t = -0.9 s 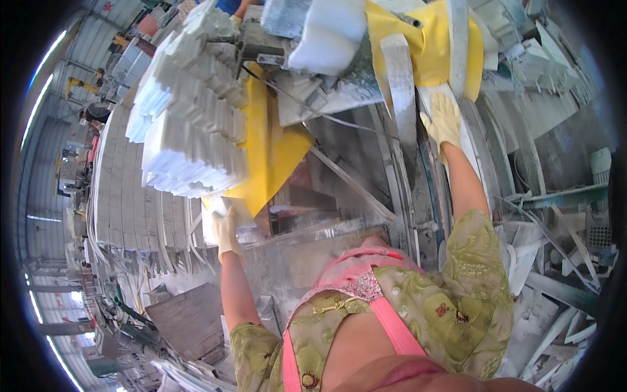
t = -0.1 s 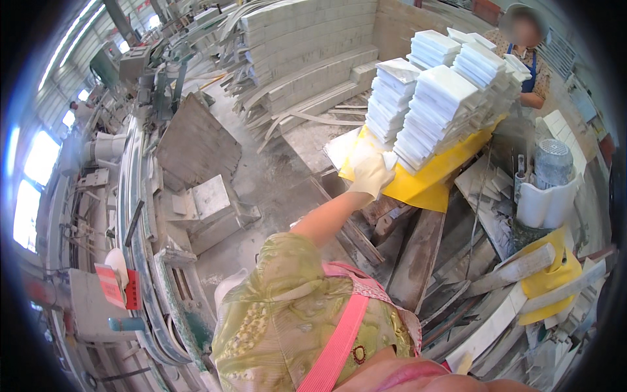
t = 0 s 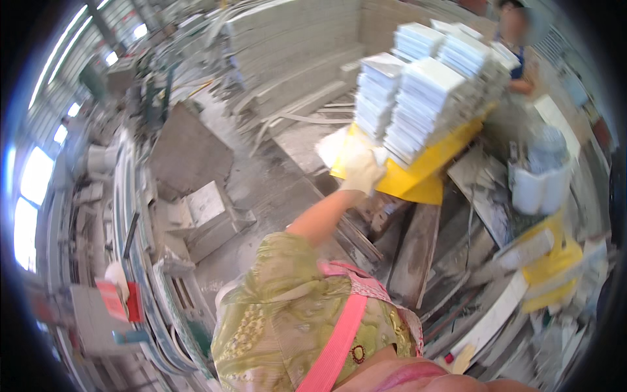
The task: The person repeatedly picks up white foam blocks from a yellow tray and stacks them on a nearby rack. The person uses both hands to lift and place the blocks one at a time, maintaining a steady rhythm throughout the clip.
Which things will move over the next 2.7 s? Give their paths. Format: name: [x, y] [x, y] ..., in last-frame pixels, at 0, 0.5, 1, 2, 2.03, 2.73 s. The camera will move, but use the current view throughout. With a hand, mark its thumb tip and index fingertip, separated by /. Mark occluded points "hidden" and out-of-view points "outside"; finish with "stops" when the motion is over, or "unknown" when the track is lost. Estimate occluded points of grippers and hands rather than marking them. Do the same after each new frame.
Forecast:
small bunch of white tiles: [485, 325] [466, 349] [481, 331] [502, 300] [497, 291] [389, 175]
left hand: [383, 169]/[371, 161] [377, 165]/[360, 154] [376, 164]/[359, 151] [381, 166]/[363, 156] [383, 166]/[364, 157] [382, 163]/[366, 162]
right hand: [447, 355]/[474, 339] [459, 347]/[476, 343] [462, 336]/[488, 326] [492, 300]/[492, 303] [492, 291]/[490, 294] [375, 173]/[387, 174]

